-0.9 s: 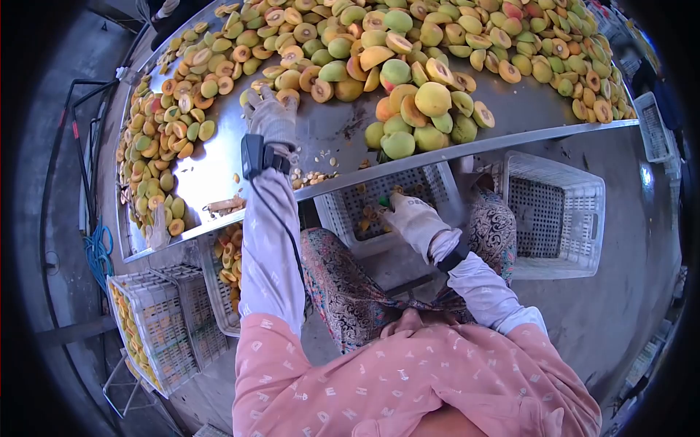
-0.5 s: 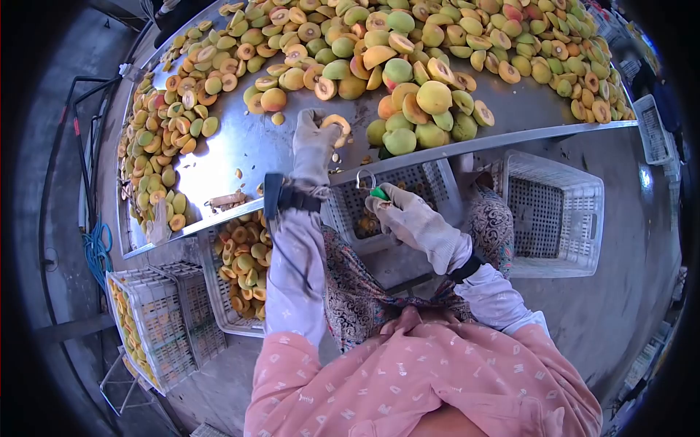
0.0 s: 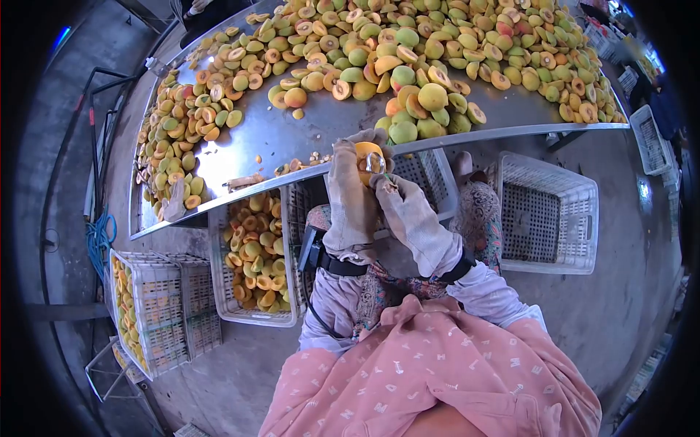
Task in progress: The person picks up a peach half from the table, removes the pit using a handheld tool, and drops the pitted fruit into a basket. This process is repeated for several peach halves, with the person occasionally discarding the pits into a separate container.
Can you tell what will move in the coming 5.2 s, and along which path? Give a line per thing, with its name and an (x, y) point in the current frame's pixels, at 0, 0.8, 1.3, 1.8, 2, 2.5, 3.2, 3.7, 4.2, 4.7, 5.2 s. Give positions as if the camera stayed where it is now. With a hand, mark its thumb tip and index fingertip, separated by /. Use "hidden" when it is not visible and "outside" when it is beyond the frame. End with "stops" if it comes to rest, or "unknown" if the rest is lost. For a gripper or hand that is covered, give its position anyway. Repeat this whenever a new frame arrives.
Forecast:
green-handled pitting tool: (382, 175) (393, 214) (380, 205) (375, 181) (386, 194) (385, 176) (374, 192) (381, 197) (385, 216) (374, 207) (365, 184)
yellow peach half: (369, 160) (385, 178) (377, 181) hidden hidden hidden hidden hidden hidden hidden hidden
yellow peach half: (341, 90) (341, 90) (341, 90) (341, 90) (342, 87) (361, 139) (368, 177) (379, 176) (377, 188) (367, 177) hidden
left hand: (341, 142)/(369, 136) (370, 155)/(391, 161) (361, 160)/(389, 163) (308, 134)/(291, 127) (341, 93)/(326, 76) (363, 126)/(361, 122) (344, 152)/(371, 148) (360, 153)/(383, 155) (376, 156)/(397, 170) (344, 155)/(375, 157) (276, 154)/(261, 152)
right hand: (377, 182)/(372, 186) (396, 195)/(396, 233) (384, 189)/(390, 222) (371, 183)/(381, 194) (385, 198)/(392, 201) (378, 185)/(378, 201) (371, 199)/(367, 210) (379, 194)/(376, 222) (387, 194)/(395, 230) (376, 185)/(383, 220) (366, 191)/(379, 191)

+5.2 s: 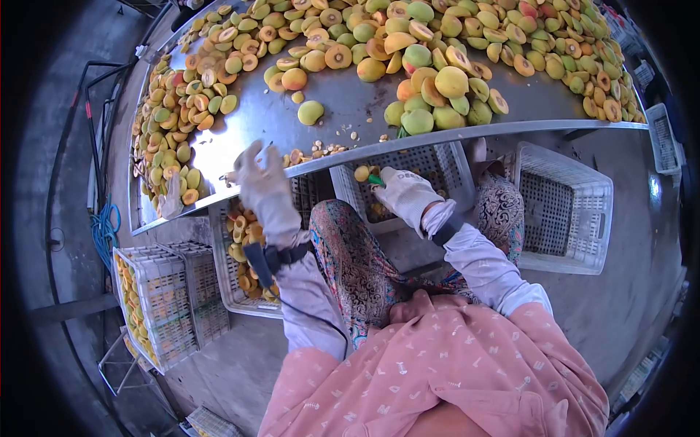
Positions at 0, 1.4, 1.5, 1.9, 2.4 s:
green-handled pitting tool: (374, 179) (388, 202) (390, 203) (397, 243) (396, 232)
green-skinned peach half: (311, 113) (385, 197) (388, 201) (395, 197) (394, 197)
left hand: (273, 151)/(256, 148) (354, 165)/(385, 166) (359, 167)/(389, 169) (376, 158)/(401, 166) (388, 165)/(405, 172)
right hand: (376, 189)/(390, 187) (383, 209)/(376, 218) (384, 212)/(377, 222) (405, 216)/(396, 255) (400, 210)/(403, 250)

